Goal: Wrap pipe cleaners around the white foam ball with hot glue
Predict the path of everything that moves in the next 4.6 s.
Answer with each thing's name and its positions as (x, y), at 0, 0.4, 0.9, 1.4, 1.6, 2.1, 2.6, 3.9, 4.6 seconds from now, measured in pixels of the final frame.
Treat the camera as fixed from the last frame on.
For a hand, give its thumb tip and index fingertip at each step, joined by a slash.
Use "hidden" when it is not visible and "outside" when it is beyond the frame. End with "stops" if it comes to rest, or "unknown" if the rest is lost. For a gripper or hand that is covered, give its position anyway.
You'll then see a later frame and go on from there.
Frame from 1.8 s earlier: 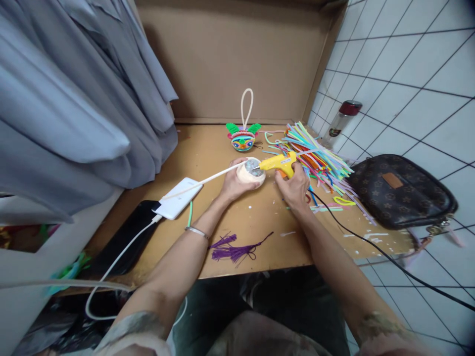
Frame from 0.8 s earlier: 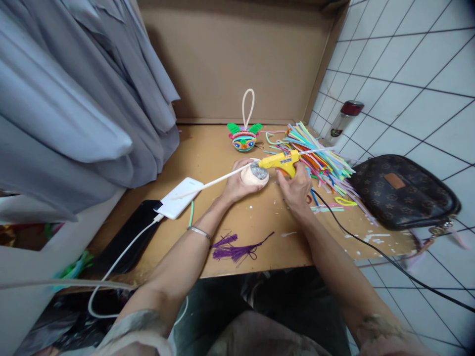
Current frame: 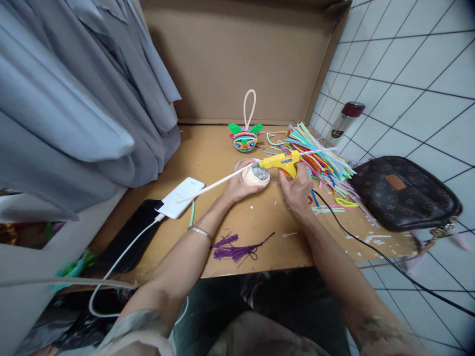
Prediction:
yellow hot glue gun: (282, 161) (282, 161) (283, 161) (283, 161) (283, 161) (283, 162) (285, 161) (296, 176) (296, 176)
cream pipe cleaner: (215, 184) (215, 184) (215, 184) (215, 184) (215, 184) (215, 183) (216, 184) (264, 188) (298, 188)
right hand: (280, 170)/(288, 166) (281, 170)/(288, 165) (283, 170)/(289, 167) (285, 171)/(289, 168) (284, 172)/(289, 168) (285, 172)/(290, 169) (283, 169)/(292, 166) (250, 172)/(242, 171) (268, 174)/(267, 179)

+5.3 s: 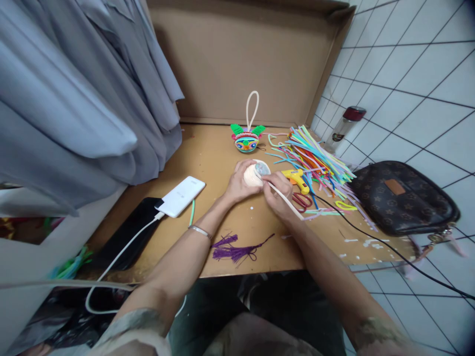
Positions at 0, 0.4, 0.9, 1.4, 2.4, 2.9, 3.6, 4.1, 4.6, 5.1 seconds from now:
cream pipe cleaner: (284, 198) (282, 198) (282, 197) (280, 200) (279, 204) (273, 208) (271, 210) stops
left hand: (260, 187)/(256, 164) (261, 187)/(256, 165) (257, 180)/(257, 164) (253, 173)/(255, 165) (251, 173)/(254, 165) stops

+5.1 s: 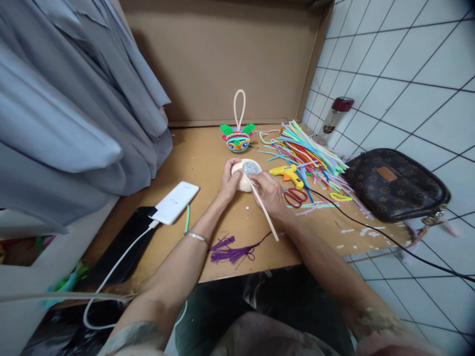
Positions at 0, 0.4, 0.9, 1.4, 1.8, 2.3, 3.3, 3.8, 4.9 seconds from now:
yellow hot glue gun: (289, 173) (289, 173) (289, 173) (289, 173) (289, 173) (289, 173) (289, 173) (285, 172) (277, 158)
cream pipe cleaner: (263, 208) (263, 208) (263, 209) (260, 212) (267, 208) (274, 203) (265, 197) (220, 174) (213, 172)
left hand: (240, 171)/(239, 164) (241, 171)/(240, 163) (241, 172)/(241, 166) (242, 173)/(241, 167) (243, 172)/(243, 169) (246, 170)/(245, 169) (258, 184)/(247, 164) (251, 185)/(240, 162) (253, 190)/(247, 165)
right hand: (253, 184)/(247, 183) (252, 184)/(246, 182) (252, 184)/(246, 182) (249, 184)/(242, 184) (249, 183)/(243, 181) (253, 180)/(245, 180) (250, 182)/(245, 169) (280, 174)/(294, 170) (276, 169)/(281, 160)

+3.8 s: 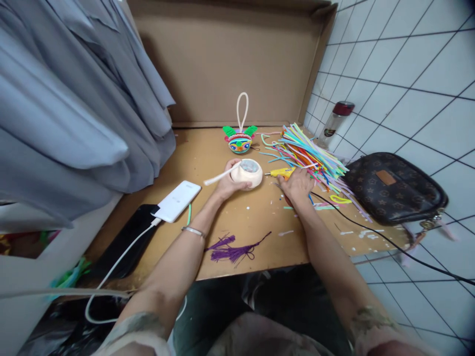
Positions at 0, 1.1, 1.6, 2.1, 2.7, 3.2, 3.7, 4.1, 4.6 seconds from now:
yellow hot glue gun: (286, 173) (278, 159) (276, 160) stops
right hand: (281, 175)/(295, 172) (277, 170)/(282, 162) (277, 171)/(280, 166) (277, 171)/(279, 166) (277, 172)/(277, 169) stops

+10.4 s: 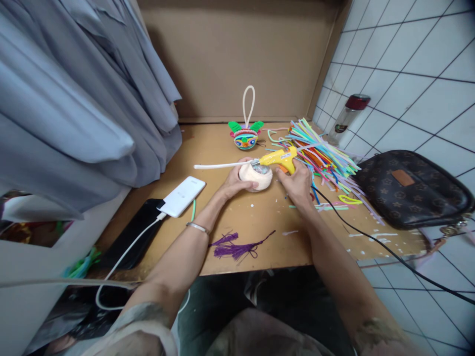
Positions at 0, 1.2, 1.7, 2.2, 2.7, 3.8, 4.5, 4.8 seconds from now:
yellow hot glue gun: (281, 158) (306, 184) stops
cream pipe cleaner: (220, 166) (233, 174) (298, 166) (294, 167) (290, 173) (281, 180) (278, 186) (278, 185)
left hand: (257, 186)/(254, 162) (261, 187)/(256, 164) (261, 188)/(255, 162) (262, 190)/(255, 163) (262, 189)/(254, 163) (255, 171)/(255, 164) (255, 166)/(253, 165) (255, 166)/(253, 164)
right hand: (279, 169)/(283, 167) (263, 172)/(266, 158) (270, 165)/(266, 169) (268, 171)/(265, 172) (266, 173)/(262, 176) (263, 177)/(259, 180) stops

